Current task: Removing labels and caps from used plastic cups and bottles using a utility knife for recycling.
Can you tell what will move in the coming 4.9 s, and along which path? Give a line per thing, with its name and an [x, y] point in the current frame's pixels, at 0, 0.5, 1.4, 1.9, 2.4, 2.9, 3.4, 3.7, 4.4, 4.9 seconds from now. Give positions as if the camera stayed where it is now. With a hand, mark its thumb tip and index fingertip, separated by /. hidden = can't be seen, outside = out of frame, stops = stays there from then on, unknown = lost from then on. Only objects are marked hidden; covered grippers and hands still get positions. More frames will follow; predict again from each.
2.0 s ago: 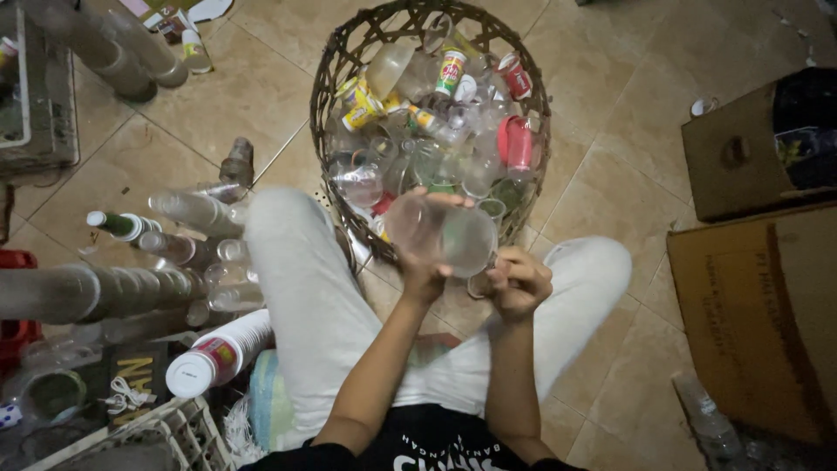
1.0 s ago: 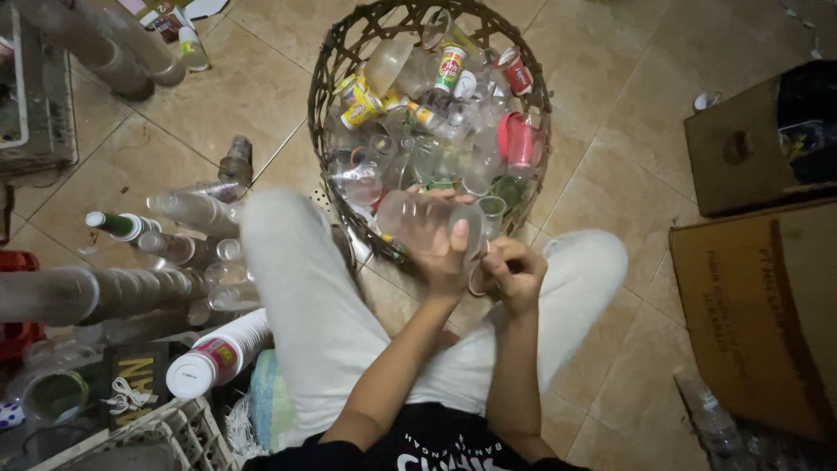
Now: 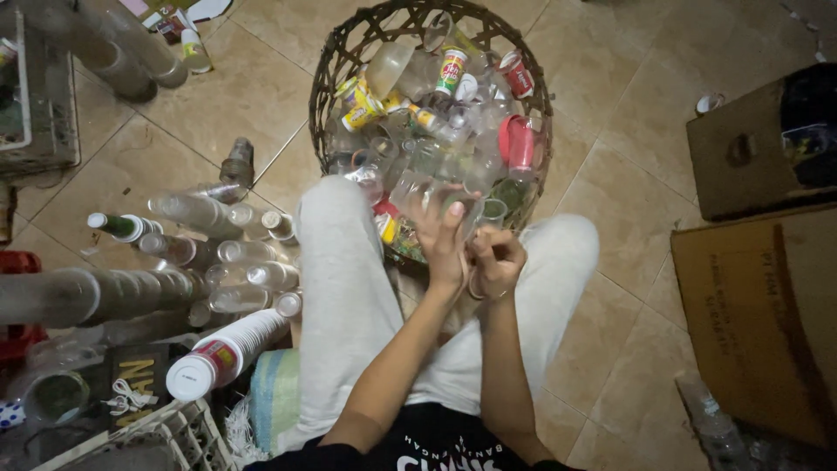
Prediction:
clear plastic cup: [434, 204] [428, 199] [435, 201] [422, 205] [421, 204] [432, 208] [433, 206] [442, 220] [424, 201] [423, 200]
red utility knife: hidden hidden hidden hidden hidden hidden hidden hidden [502, 234] [478, 259]
left hand: [460, 202]/[429, 182] [454, 202]/[438, 196] [466, 214]/[438, 193] [453, 206]/[419, 186] [446, 208]/[444, 186] [469, 223]/[441, 202] [471, 215]/[433, 194] [479, 226]/[437, 199] [438, 207]/[439, 186] [419, 194]/[437, 166]
right hand: [479, 234]/[483, 252] [459, 236]/[467, 247] [470, 223]/[473, 240] [454, 226]/[458, 242] [456, 243]/[468, 256] [471, 239]/[475, 253] [472, 232]/[476, 245] [499, 217]/[495, 235] [488, 230]/[504, 224] [453, 260]/[463, 260]

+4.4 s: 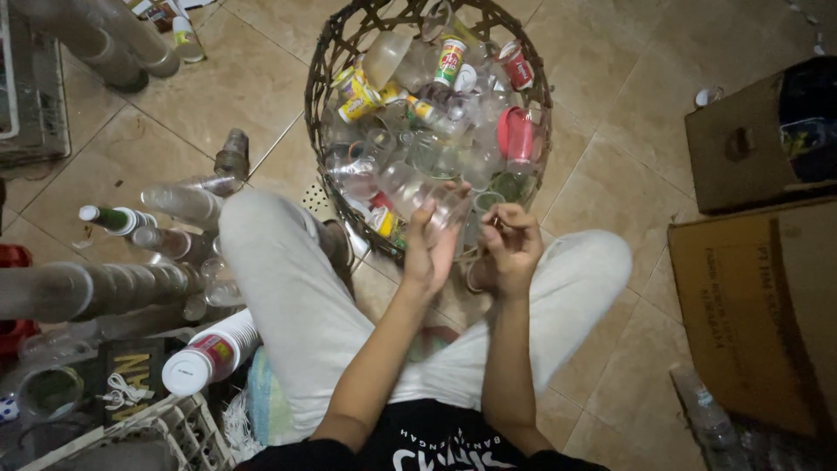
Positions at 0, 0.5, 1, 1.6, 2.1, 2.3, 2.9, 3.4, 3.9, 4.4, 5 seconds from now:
clear plastic cup: [422, 196] [421, 195] [430, 207] [433, 207] [408, 207] [410, 207] [430, 208] [414, 210] [429, 211] [434, 217] [418, 206]
red utility knife: [501, 230] [476, 254] [511, 257] [511, 249] [476, 254] [490, 250] [502, 245] [483, 258] [498, 257] [507, 252] [476, 261]
left hand: [436, 202]/[438, 181] [417, 189]/[436, 160] [439, 197]/[451, 179] [443, 197]/[454, 186] [402, 201]/[408, 160] [411, 199]/[414, 174] [423, 199]/[430, 177] [417, 211]/[414, 177] [429, 204]/[432, 173] [442, 200]/[441, 179] [416, 209]/[419, 173]
right hand: [486, 226]/[503, 220] [451, 256]/[461, 256] [473, 238]/[481, 246] [482, 229]/[490, 238] [449, 254]/[461, 255] [459, 242]/[469, 249] [470, 235]/[481, 240] [450, 255]/[462, 259] [462, 242]/[473, 252] [478, 230]/[485, 238] [445, 263]/[458, 263]

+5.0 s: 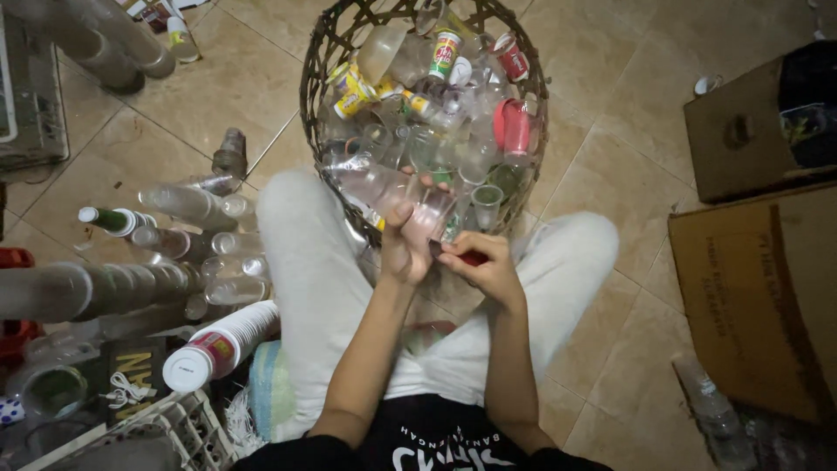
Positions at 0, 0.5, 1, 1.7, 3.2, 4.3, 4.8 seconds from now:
clear plastic cup: [409, 203] [423, 211] [426, 207] [406, 218] [421, 222] [431, 213] [432, 217]
red utility knife: [469, 256] [496, 246] [500, 245] [485, 257] [499, 262] [496, 238] [510, 237]
left hand: [407, 206]/[409, 170] [433, 201]/[433, 173] [402, 184]/[437, 177] [392, 206]/[390, 176] [393, 201]/[409, 186] [431, 201]/[425, 185] [429, 199]/[418, 180]
right hand: [439, 259]/[452, 258] [463, 229]/[474, 239] [475, 230]/[482, 238] [455, 242]/[464, 252] [461, 271]/[483, 251] [463, 229]/[505, 196] [486, 211]/[524, 193]

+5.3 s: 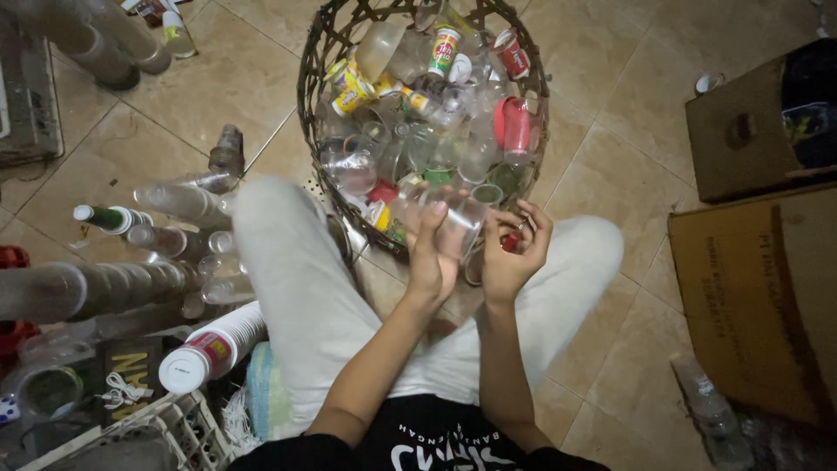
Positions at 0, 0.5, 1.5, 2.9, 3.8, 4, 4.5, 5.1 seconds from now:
clear plastic cup: [441, 220] [435, 213] [434, 211] [437, 210] [434, 204] [429, 204] [432, 204] [237, 205]
red utility knife: [510, 242] [510, 242] [499, 261] [507, 258] [503, 249] [486, 261] [489, 257] [478, 240]
left hand: [444, 194]/[432, 188] [415, 189]/[435, 183] [422, 208]/[420, 161] [426, 198]/[437, 172] [427, 195]/[432, 169] [405, 185]/[429, 166] [413, 182]/[439, 169] [244, 188]/[221, 215]
right hand: [488, 217]/[525, 204] [483, 218]/[534, 194] [474, 233]/[514, 209] [478, 237]/[484, 240] [480, 233]/[485, 239] [457, 256]/[464, 256] [458, 253]/[469, 257] [486, 205]/[491, 180]

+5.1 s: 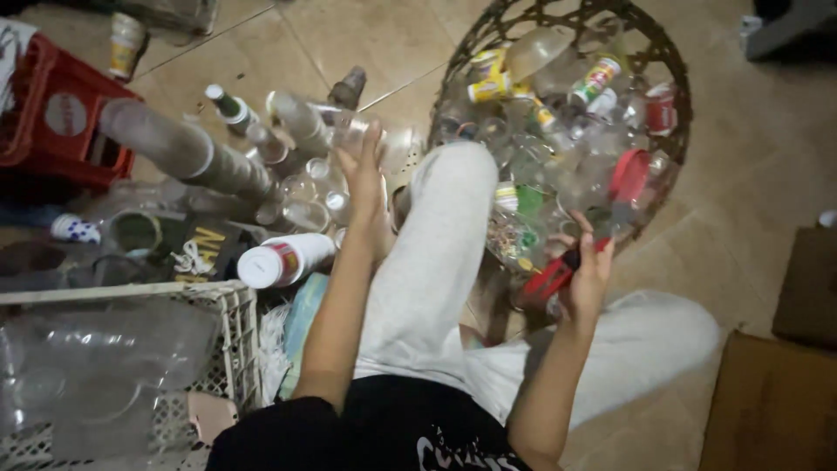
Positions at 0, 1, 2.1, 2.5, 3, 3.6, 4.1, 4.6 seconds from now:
clear plastic cup: [356, 140] [322, 197] hidden hidden hidden hidden hidden hidden
red utility knife: [565, 266] [556, 250] [537, 179] [543, 189] [628, 255] [669, 270] [658, 275] [661, 287]
clear plastic cup: hidden hidden hidden hidden [506, 142] [504, 134] [614, 171] [657, 195]
left hand: [374, 127]/[334, 143] [354, 190]/[316, 179] [522, 202]/[518, 187] [532, 214]/[533, 191] [554, 240]/[552, 231] [488, 164]/[482, 141] [566, 195]/[566, 165] [585, 208]/[584, 156]
right hand: [590, 236]/[604, 215] [628, 264]/[587, 226] [593, 256]/[594, 238] [561, 264]/[575, 221] [604, 250]/[611, 240] [688, 282]/[657, 260] [637, 263]/[639, 262] [597, 251]/[618, 254]

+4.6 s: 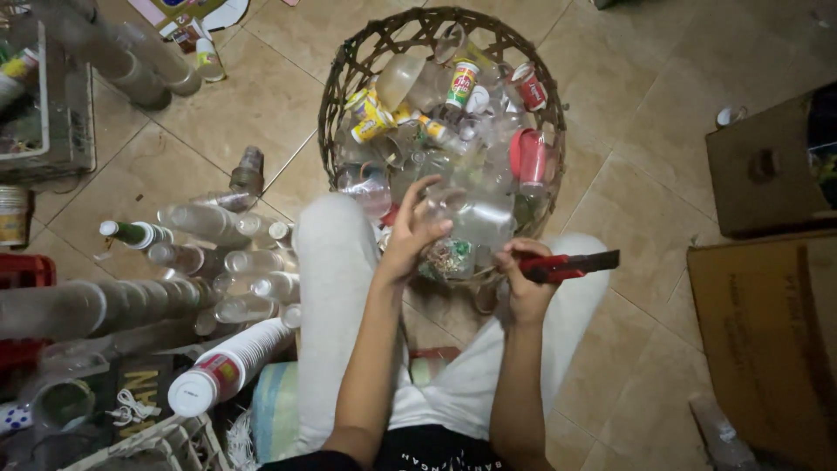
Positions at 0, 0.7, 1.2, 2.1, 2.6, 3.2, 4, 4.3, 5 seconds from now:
red utility knife: [562, 266] [494, 271] [481, 297] [489, 269] [485, 279] [473, 269] [485, 267] [481, 274] [492, 264]
clear plastic cup: [468, 216] [403, 228] [387, 251] [418, 244] [408, 245] [400, 237] [405, 242] [409, 236] [422, 238]
left hand: [452, 227]/[438, 176] [387, 208]/[402, 181] [384, 250]/[374, 200] [413, 225]/[407, 201] [415, 250]/[393, 198] [393, 230]/[384, 201] [395, 224]/[397, 201] [384, 222]/[394, 201] [401, 220]/[411, 202]
right hand: [496, 253]/[515, 248] [487, 284]/[483, 256] [465, 304]/[458, 284] [481, 271]/[481, 256] [470, 285]/[466, 268] [458, 276]/[459, 258] [472, 270]/[473, 259] [469, 280]/[469, 267] [474, 264]/[475, 248]

